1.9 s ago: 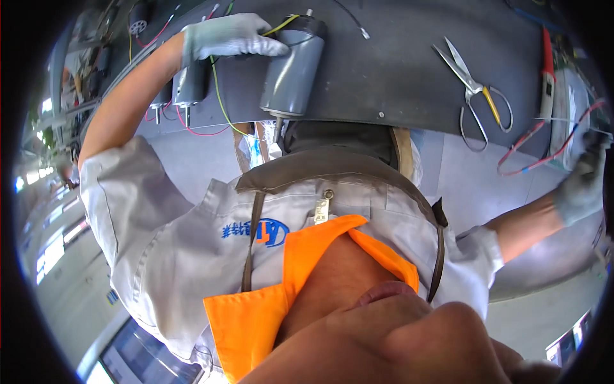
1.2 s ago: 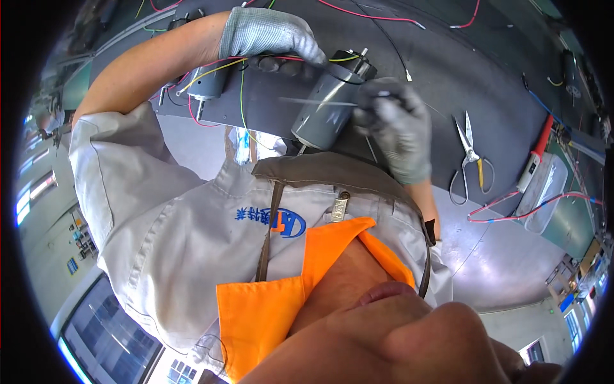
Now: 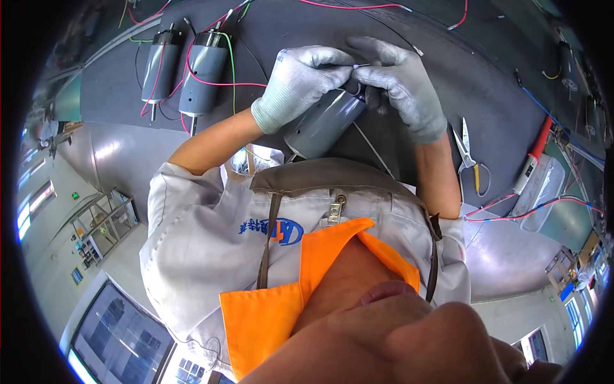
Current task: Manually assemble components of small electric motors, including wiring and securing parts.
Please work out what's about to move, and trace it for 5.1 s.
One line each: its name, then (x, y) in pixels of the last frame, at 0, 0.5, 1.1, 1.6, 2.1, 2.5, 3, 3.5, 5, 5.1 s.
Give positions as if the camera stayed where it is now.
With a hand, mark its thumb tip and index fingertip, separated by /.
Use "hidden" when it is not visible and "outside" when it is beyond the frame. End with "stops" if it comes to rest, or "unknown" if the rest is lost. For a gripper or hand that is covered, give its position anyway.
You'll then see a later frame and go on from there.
grey cylindrical motor with wires: (326, 120) (331, 118) (334, 109) (335, 110) (353, 128) (345, 118) stops
scissors with yellow grip: (468, 161) (468, 161) (468, 161) (468, 161) (473, 170) (465, 179) (447, 189) (401, 130) (496, 155) (496, 155)
blue test cable with clip: (537, 104) (537, 104) (537, 104) (537, 104) (537, 104) (537, 104) (537, 104) (537, 104) (581, 142) (561, 98)
white cable tie: (355, 67) (373, 75) (391, 54) (416, 81) (436, 109) (440, 70) (427, 107) (412, 92) hidden hidden
left hand: (345, 72)/(347, 61) (344, 78)/(349, 57) (356, 75)/(361, 64) (359, 95)/(369, 93) (396, 116)/(408, 97) (402, 82)/(405, 81) (443, 94)/(445, 82) (446, 94)/(441, 65) (388, 62)/(388, 56) (373, 87)/(379, 86)
right hand: (360, 68)/(353, 47) (397, 76)/(402, 79) (414, 37)/(400, 29) (351, 9)/(352, 7) (469, 177)/(480, 170) (454, 187)/(467, 186) (418, 198)/(453, 175) (385, 158)/(417, 132) (544, 113)/(543, 106) (504, 94)/(500, 87)

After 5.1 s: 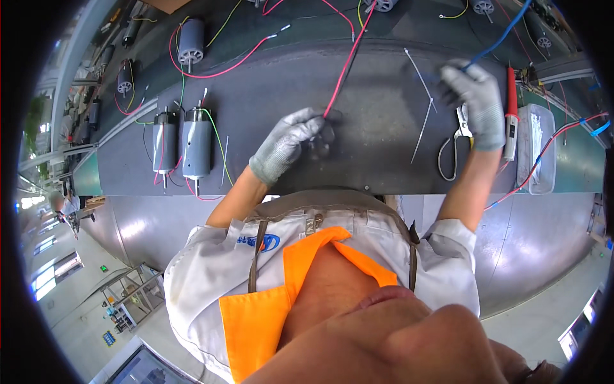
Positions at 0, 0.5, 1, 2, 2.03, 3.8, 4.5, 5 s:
grey cylindrical motor with wires: outside outside outside outside outside outside (266, 64) (293, 152)
red and white test probe: (511, 113) (511, 113) (511, 113) (453, 66) (443, 62) (502, 127) stops
blue test cable with clip: (501, 38) (510, 231) (515, 223) (533, 186) (531, 180) hidden (459, 51) (459, 51)
left hand: (321, 117)/(331, 116) (392, 116)/(404, 123) (407, 114)/(415, 123) (388, 108)/(403, 111) (388, 108)/(403, 110) outside (282, 62)/(257, 38) (283, 136)/(272, 142)
right hand: (444, 70)/(440, 67) (410, 179)/(416, 146) (411, 167)/(428, 133) (470, 98)/(474, 79) (462, 91)/(465, 72) (458, 144)/(462, 130) (414, 58)/(416, 57) (417, 48)/(416, 41)

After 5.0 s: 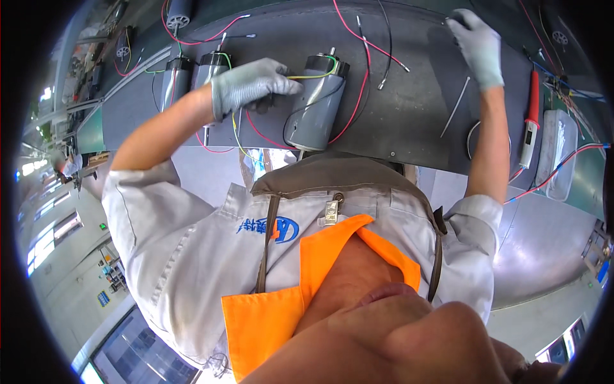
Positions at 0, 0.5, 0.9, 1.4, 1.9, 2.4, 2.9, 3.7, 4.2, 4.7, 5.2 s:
grey cylindrical motor with wires: (317, 104) (311, 102) (297, 111) (298, 104) (301, 102) (306, 107) (309, 106) (323, 108) (329, 114) (324, 114) (333, 116)
white cable tie: hidden (347, 115) (291, 83) (304, 72) (328, 53) (327, 55) (327, 57) (354, 42) (351, 62) (347, 65) (367, 46)
left hand: (304, 87)/(290, 94) (291, 99)/(278, 95) (271, 66)/(268, 88) (296, 57)/(294, 62) (322, 61)/(321, 56) (327, 62)/(329, 54) (325, 66)/(327, 50) (331, 82)/(329, 75) (345, 86)/(339, 76) (318, 93)/(328, 79) (335, 93)/(337, 74)
right hand: (452, 20)/(451, 13) (387, 89)/(375, 78) (320, 96)/(318, 82) (334, 79)/(335, 69) (336, 53)/(332, 30) (333, 55)/(324, 45) (345, 58)/(347, 54) (356, 77)/(345, 61) (350, 80)/(343, 61) (348, 70)/(345, 72) (382, 33)/(384, 23)

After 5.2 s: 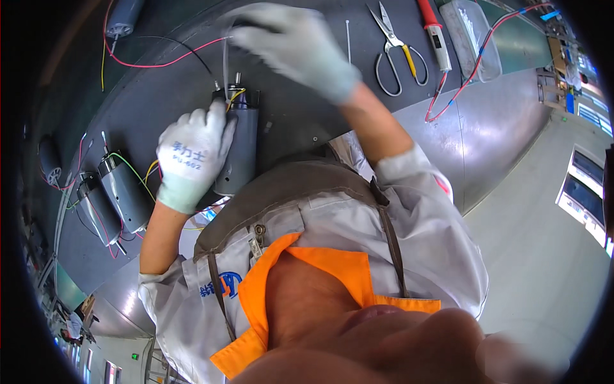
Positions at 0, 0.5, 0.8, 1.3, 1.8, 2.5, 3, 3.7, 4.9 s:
grey cylindrical motor with wires: (238, 146) (239, 148) (226, 162) (215, 179) (224, 150) outside stops
scissors with yellow grip: (393, 41) (398, 94) (357, 77) (291, 92) (349, 39) stops
blue test cable with clip: outside outside outside outside outside outside outside (427, 5) (428, 13)
white cable tie: (226, 62) (223, 60) (219, 69) (219, 73) hidden hidden hidden hidden hidden
left hand: (226, 123)/(217, 104) (223, 62)/(232, 60) (192, 59)/(212, 43) (185, 62)/(201, 52) (253, 165)/(214, 132) (161, 60)/(171, 50) outside (252, 72)/(271, 64) (252, 41)/(269, 35)
right hand: (236, 38)/(234, 24) (404, 125)/(408, 93) (351, 109)/(346, 68) (300, 122)/(298, 81) (262, 132)/(267, 135) outside outside (312, 81)/(308, 73) (281, 55)/(264, 22)

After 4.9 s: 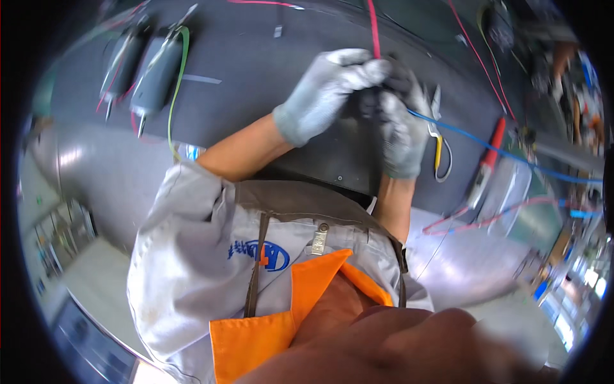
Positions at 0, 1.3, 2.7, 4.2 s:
grey cylindrical motor with wires: outside outside outside (364, 2)
red and white test probe: (487, 163) outside (492, 139) (492, 139)
blue test cable with clip: (499, 152) (502, 139) (567, 148) (567, 148)
left hand: (381, 67)/(393, 74) (304, 42)/(336, 51) unknown
right hand: (389, 97)/(392, 60) outside (419, 113)/(424, 102) (381, 24)/outside

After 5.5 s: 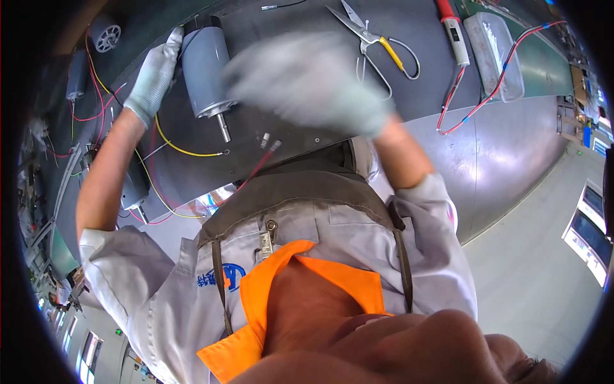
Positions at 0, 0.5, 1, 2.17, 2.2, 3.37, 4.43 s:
grey cylindrical motor with wires: (206, 69) (251, 107) (256, 103) (234, 119) (234, 118) (269, 125) (281, 148)
white cable tie: hidden hidden (425, 20) (254, 43) (255, 43) (302, 59) hidden
left hand: (181, 33)/(185, 51) (236, 72)/(235, 64) (243, 84)/(223, 100) (252, 56)/(256, 57) (253, 57)/(257, 57) (281, 69)/(279, 46) (291, 110)/(301, 92)
right hand: (263, 99)/(246, 89) (375, 33)/(361, 16) (447, 24)/(444, 18) (276, 52)/(271, 38) (276, 50)/(272, 33) (322, 51)/(317, 48) (299, 40)/(296, 38)

